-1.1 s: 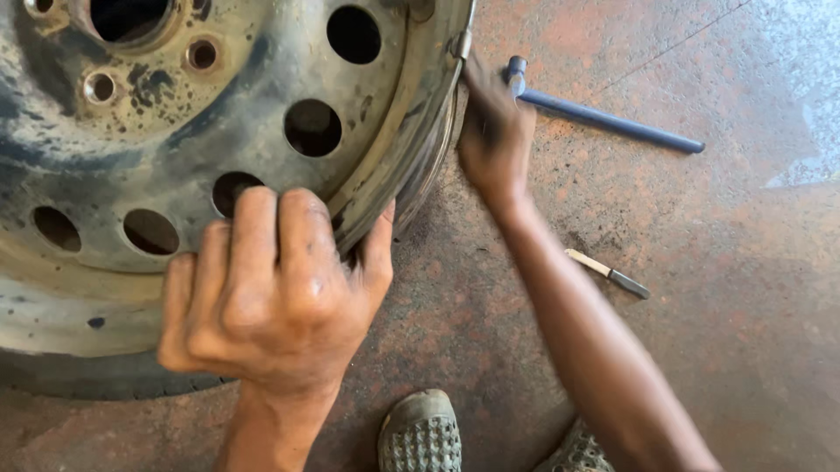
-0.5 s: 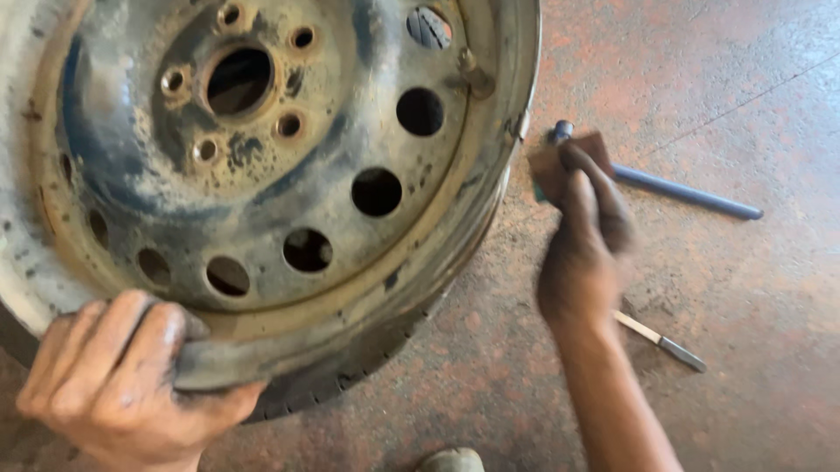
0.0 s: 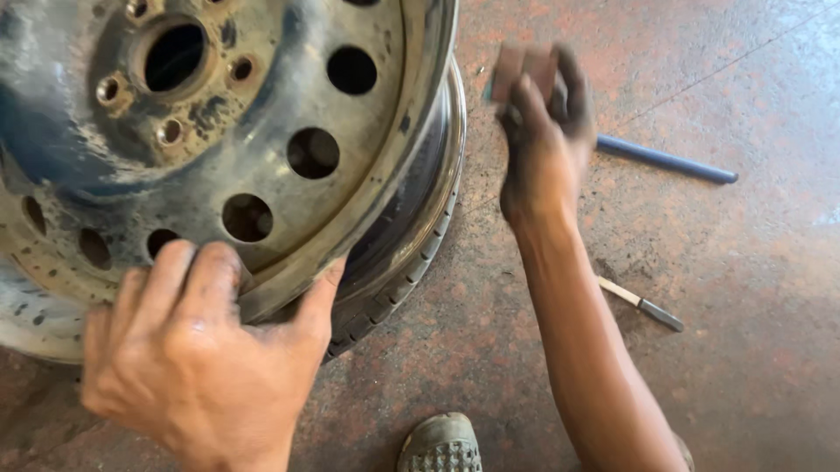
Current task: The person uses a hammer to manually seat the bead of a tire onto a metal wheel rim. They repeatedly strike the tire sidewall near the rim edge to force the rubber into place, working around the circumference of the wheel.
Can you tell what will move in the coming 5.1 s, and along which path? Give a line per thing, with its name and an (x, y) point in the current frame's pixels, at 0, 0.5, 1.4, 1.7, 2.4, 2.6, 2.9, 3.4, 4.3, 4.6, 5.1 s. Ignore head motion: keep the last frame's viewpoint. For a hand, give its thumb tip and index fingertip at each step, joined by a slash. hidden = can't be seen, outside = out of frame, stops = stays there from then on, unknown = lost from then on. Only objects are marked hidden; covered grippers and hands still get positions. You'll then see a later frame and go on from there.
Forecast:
worn steel wheel rim: (210, 144) (233, 130) (235, 130) (251, 148) (258, 152) (258, 148) (260, 139) (254, 153) (236, 172) (238, 174) (278, 161)
brown sandpaper piece: (525, 75) (505, 118) (496, 106) (493, 102) (485, 135) (479, 125) (479, 63) (481, 166) (492, 86) (490, 116) (483, 165)
left hand: (329, 260)/(232, 260) (382, 176)/(326, 229) (384, 187)/(316, 255) (388, 191)/(316, 253) (383, 209)/(316, 269) (384, 203)/(314, 261) (385, 196)/(315, 252) (382, 205)/(314, 257) (383, 208)/(314, 257) (305, 301)/(224, 308) (374, 261)/(302, 281)
right hand: (521, 89)/(558, 49) (461, 110)/(475, 104) (448, 49)/(469, 28) (455, 116)/(469, 131) (448, 134)/(463, 133) (445, 132)/(451, 116) (441, 65)/(443, 37) (452, 161)/(468, 150) (456, 92)/(477, 63) (460, 126)/(468, 139) (469, 92)/(481, 61)

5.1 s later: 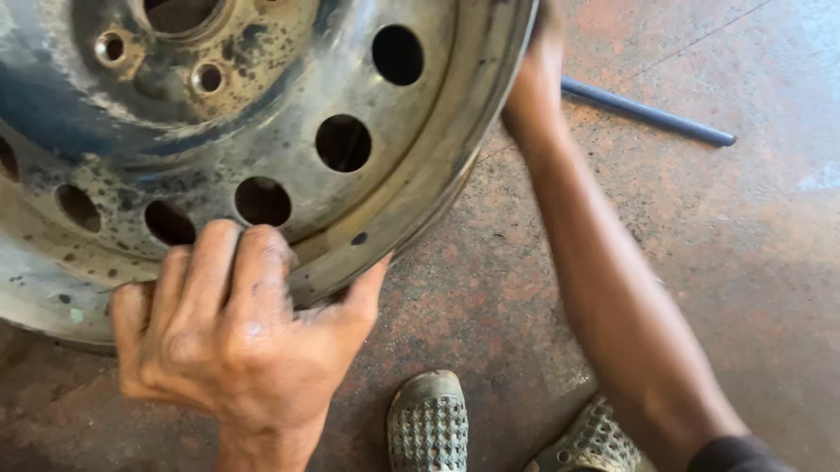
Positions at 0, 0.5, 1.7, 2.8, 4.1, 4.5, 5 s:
worn steel wheel rim: (243, 131) (212, 147) (225, 105) (228, 124) (235, 108) (223, 103) (230, 125)
brown sandpaper piece: (482, 131) (473, 185) (488, 117) (476, 143) (483, 115) (472, 138) (495, 30)
left hand: (362, 249)/(280, 271) (375, 201)/(317, 195) (370, 183)/(308, 252) (369, 188)/(314, 246) (314, 218)/(229, 265) (374, 166)/(291, 207) (370, 189)/(304, 226)
right hand: (469, 44)/(484, 5) (448, 170)/(459, 176) (447, 119)/(460, 87) (441, 134)/(456, 110) (456, 101)/(507, 69) (440, 123)/(492, 93) (464, 31)/(492, 17)

